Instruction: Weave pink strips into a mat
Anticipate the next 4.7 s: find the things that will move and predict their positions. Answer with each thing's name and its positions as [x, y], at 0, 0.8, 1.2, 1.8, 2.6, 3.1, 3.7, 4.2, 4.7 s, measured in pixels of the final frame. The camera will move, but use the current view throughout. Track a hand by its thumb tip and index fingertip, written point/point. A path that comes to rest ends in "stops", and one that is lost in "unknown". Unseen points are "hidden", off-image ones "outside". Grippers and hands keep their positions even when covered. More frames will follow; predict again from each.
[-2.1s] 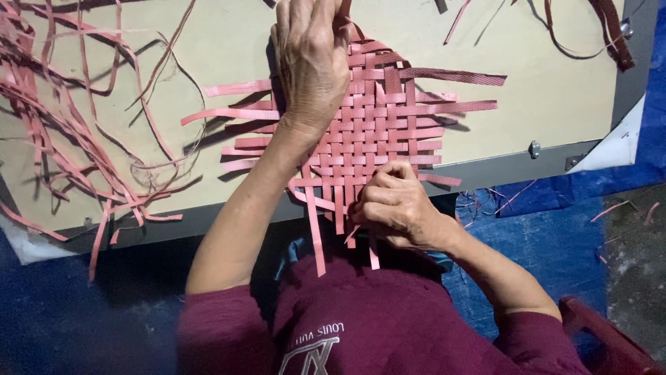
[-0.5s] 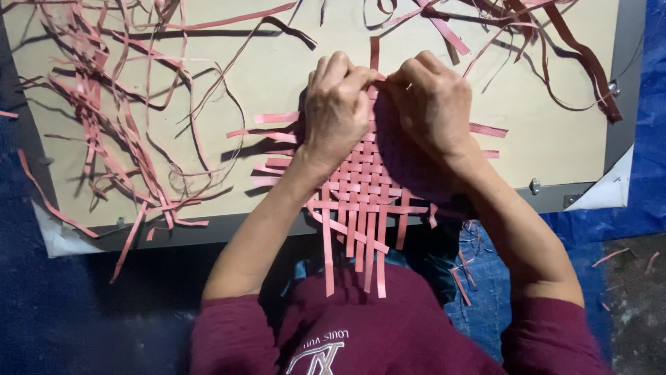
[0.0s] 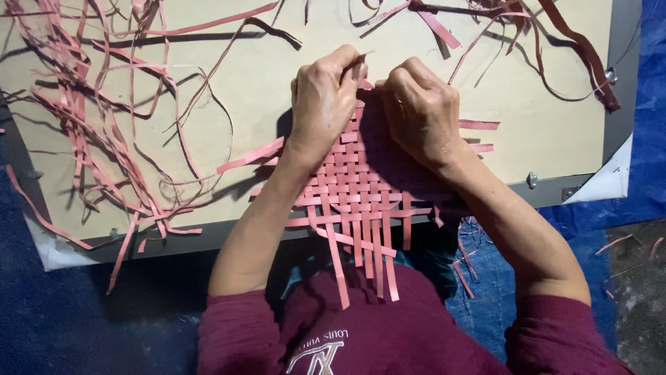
pink woven strip mat: [361, 161] [364, 161] [363, 165] [370, 164] [368, 165] [373, 168] [373, 172] stops
left hand: [361, 65]/[360, 74] [368, 84]/[364, 95] [358, 90]/[358, 89] [370, 87]/[365, 85] [368, 109]/[372, 78] [365, 113]/[377, 104] [372, 118]/[374, 108] [370, 117]/[370, 106] [356, 115]/[361, 110]
right hand: [381, 76]/[396, 96] [384, 78]/[394, 98] [384, 93]/[381, 94] [373, 89]/[377, 93] [369, 85]/[370, 88] [379, 77]/[371, 79] [374, 88]/[372, 93] [379, 96]/[377, 105] [376, 97]/[396, 113]

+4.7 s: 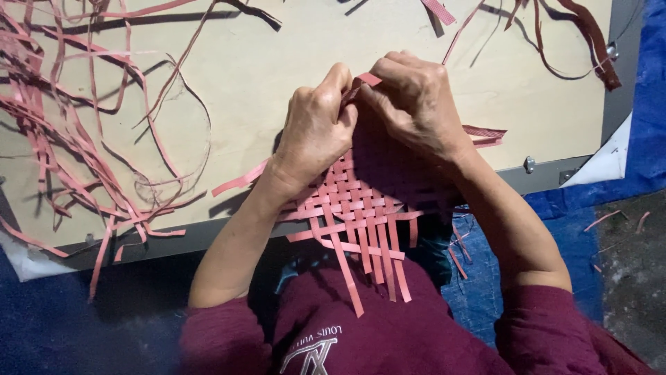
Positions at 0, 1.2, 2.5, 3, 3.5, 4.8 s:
pink woven strip mat: [360, 168] [358, 173] [342, 126] [338, 147] [336, 168] [338, 177]
left hand: [341, 104]/[346, 98] [346, 106]/[350, 114] [292, 63]/[353, 17] [331, 86]/[340, 64] [348, 108]/[352, 97] [317, 124]/[334, 120]
right hand: [362, 83]/[384, 101] [364, 96]/[359, 92] [393, 101]/[384, 86] [395, 157]/[384, 132] [380, 109]/[368, 109] [366, 100]/[382, 99]

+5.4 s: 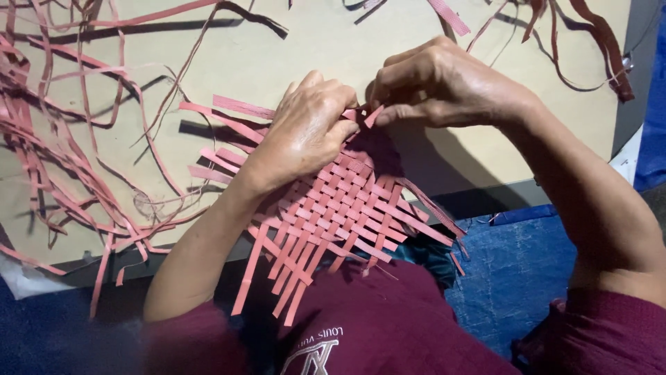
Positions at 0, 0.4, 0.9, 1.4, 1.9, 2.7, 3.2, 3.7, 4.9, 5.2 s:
pink woven strip mat: [334, 184] [335, 186] [332, 190] [333, 188] [338, 184] [331, 186] [343, 182] [330, 145] [342, 17] [379, 21]
left hand: [344, 121]/[341, 128] [344, 125]/[349, 126] [335, 128]/[339, 131] [356, 127]/[350, 130] [361, 126]/[352, 126] [355, 123]/[345, 128] [367, 124]/[357, 122] [311, 72]/[317, 68] [228, 34]/outside [290, 68]/[267, 30]
right hand: [374, 128]/[372, 118] [369, 121]/[368, 121] [362, 115]/[380, 130] [380, 134]/[368, 119] [370, 135]/[379, 133] [383, 110]/[389, 119] [373, 113]/[403, 134] [422, 116]/[397, 111] [629, 95]/[514, 18] [523, 108]/[484, 39]

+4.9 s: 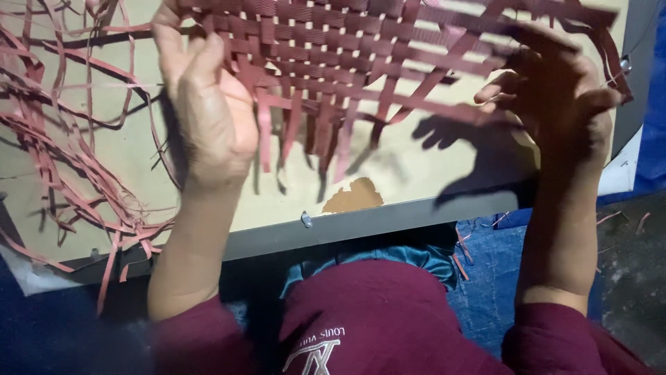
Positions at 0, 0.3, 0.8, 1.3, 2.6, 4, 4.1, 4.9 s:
pink woven strip mat: [338, 31] [375, 34] [373, 82] [357, 102] [349, 123] [350, 129] [351, 129] [357, 142]
left hand: [231, 48]/outside [289, 79]/[267, 44] [305, 135]/[284, 100] [289, 157]/[270, 128] [364, 101]/[328, 64] [369, 106]/[320, 61] [370, 106]/[320, 64] [367, 121]/[340, 90]
right hand: [617, 106]/[507, 29] [517, 116]/[479, 49] [484, 101]/[475, 96] [469, 103]/[451, 93] [380, 85]/[367, 36] [369, 120]/[374, 37] [370, 115]/[382, 38] [444, 108]/[418, 96]

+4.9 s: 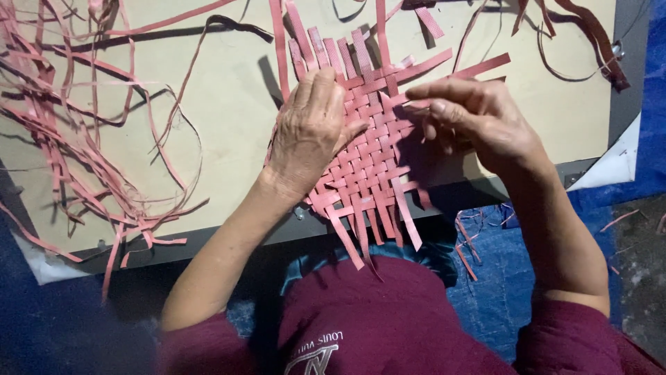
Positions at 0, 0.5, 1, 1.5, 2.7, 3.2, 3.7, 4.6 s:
pink woven strip mat: [352, 142] [349, 147] [349, 149] [349, 146] [344, 156] [337, 132] [333, 132] [335, 138]
left hand: [363, 122]/[335, 92] [381, 122]/[375, 57] [382, 117]/[394, 63] [382, 115]/[379, 57] [291, 101]/[265, 62] [280, 70]/[275, 53] [257, 74]/[260, 39] [344, 100]/[314, 69]
right hand: [431, 107]/[408, 96] [407, 147]/[381, 115] [414, 145]/[386, 109] [412, 136]/[396, 105] [409, 91]/[413, 81] [393, 45]/[397, 49] [392, 52]/[392, 46] [362, 80]/[380, 60]

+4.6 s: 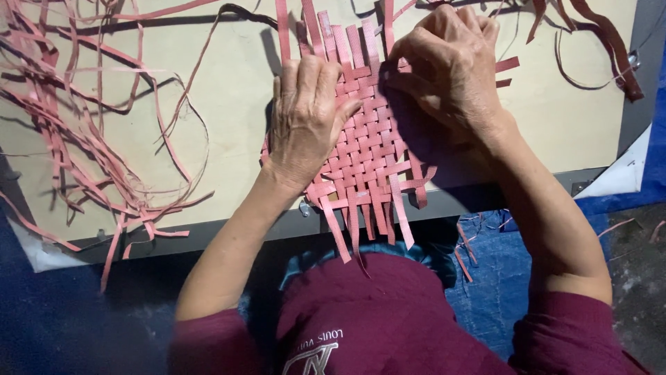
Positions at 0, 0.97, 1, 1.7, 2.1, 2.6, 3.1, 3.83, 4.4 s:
pink woven strip mat: [349, 135] [344, 138] [343, 138] [356, 121] [406, 59] [442, 118] [416, 141] [390, 139] [369, 148]
left hand: [359, 97]/[332, 64] [285, 66]/[280, 49] [284, 66]/[279, 49] [265, 60]/[271, 59] [326, 149]/[278, 132] [253, 92]/[224, 17] [280, 79]/[284, 46] [254, 65]/[254, 45] [303, 190]/[281, 172]
right hand: [379, 77]/[400, 57] [384, 71]/[400, 58] [384, 72]/[401, 59] [409, 173]/[411, 153] [369, 160]/[379, 143] [569, 117]/[566, 59] [500, 125]/[501, 110] [450, 111]/[472, 87] [402, 132]/[395, 119]

